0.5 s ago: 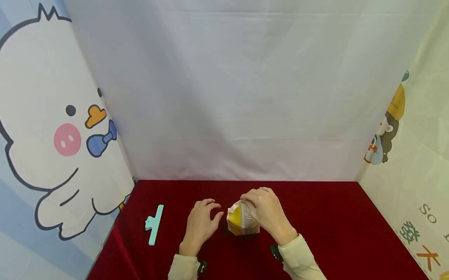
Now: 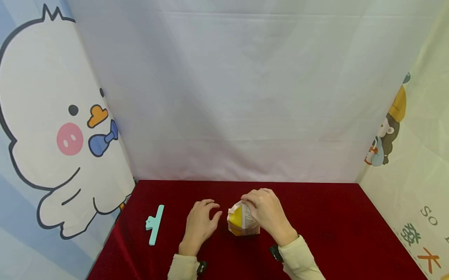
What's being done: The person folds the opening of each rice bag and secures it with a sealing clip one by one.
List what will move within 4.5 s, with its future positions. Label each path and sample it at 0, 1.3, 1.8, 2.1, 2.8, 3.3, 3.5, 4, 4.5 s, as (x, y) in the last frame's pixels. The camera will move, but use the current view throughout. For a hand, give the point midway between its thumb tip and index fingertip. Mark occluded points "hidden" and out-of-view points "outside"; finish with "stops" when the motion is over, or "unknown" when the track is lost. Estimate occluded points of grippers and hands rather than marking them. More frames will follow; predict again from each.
left hand: (218, 205) (209, 207) (205, 206) (202, 205) unknown

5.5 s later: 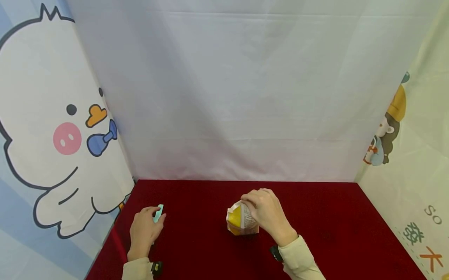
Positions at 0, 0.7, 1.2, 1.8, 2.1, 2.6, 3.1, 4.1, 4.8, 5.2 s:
mint green sealing clip: (157, 217) (157, 217) (157, 223) (156, 222) (156, 225) (156, 225) (157, 229) (151, 211) (150, 209) (154, 210)
left hand: (164, 207) (154, 211) (153, 214) (153, 213) (153, 213) (155, 216) (158, 221) (156, 213) (155, 210) (157, 210)

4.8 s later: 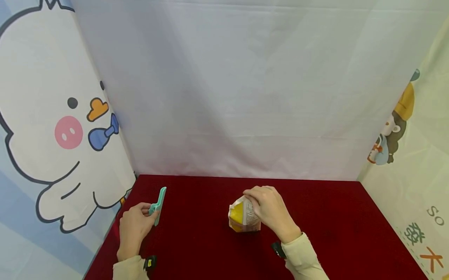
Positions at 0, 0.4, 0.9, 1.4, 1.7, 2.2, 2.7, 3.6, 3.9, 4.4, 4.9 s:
mint green sealing clip: (159, 206) (162, 206) (164, 207) (164, 207) (169, 206) (174, 205) (177, 204) (185, 203) (188, 203) (195, 204) (198, 205)
left hand: (157, 206) (160, 205) (162, 205) (163, 204) (166, 204) (171, 203) (174, 202) (181, 201) (185, 201) (191, 202) (193, 202)

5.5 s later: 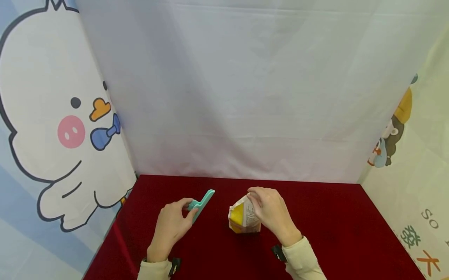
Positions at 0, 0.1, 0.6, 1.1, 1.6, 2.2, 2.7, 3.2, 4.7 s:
mint green sealing clip: (201, 205) (202, 206) (203, 205) (208, 203) (211, 203) (217, 204) (220, 205) (221, 204) (228, 205)
left hand: (196, 202) (197, 202) (197, 202) (202, 200) (205, 200) (211, 203) (214, 203) (216, 202) (220, 200)

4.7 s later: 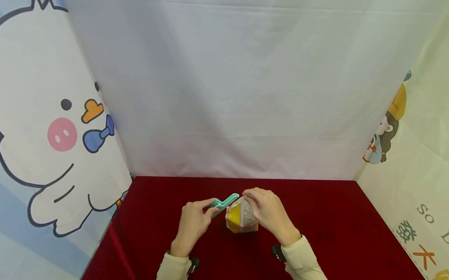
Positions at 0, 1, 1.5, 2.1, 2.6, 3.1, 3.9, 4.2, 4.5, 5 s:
mint green sealing clip: (224, 205) (228, 206) (230, 207) (229, 206) (229, 206) (230, 205) (231, 205) (232, 204) (234, 203) (238, 200)
left hand: (216, 200) (220, 200) (222, 201) (222, 200) (222, 200) (222, 199) (223, 199) (224, 198) (225, 196) (228, 194)
right hand: (240, 194) (240, 194) (240, 194) (241, 192) (245, 196) (246, 210) stops

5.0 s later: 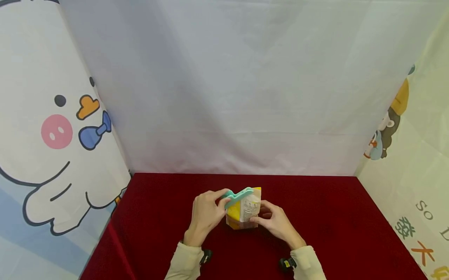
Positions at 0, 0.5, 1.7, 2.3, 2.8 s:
left hand: (228, 191) (230, 190) (230, 189) (225, 193) (226, 203)

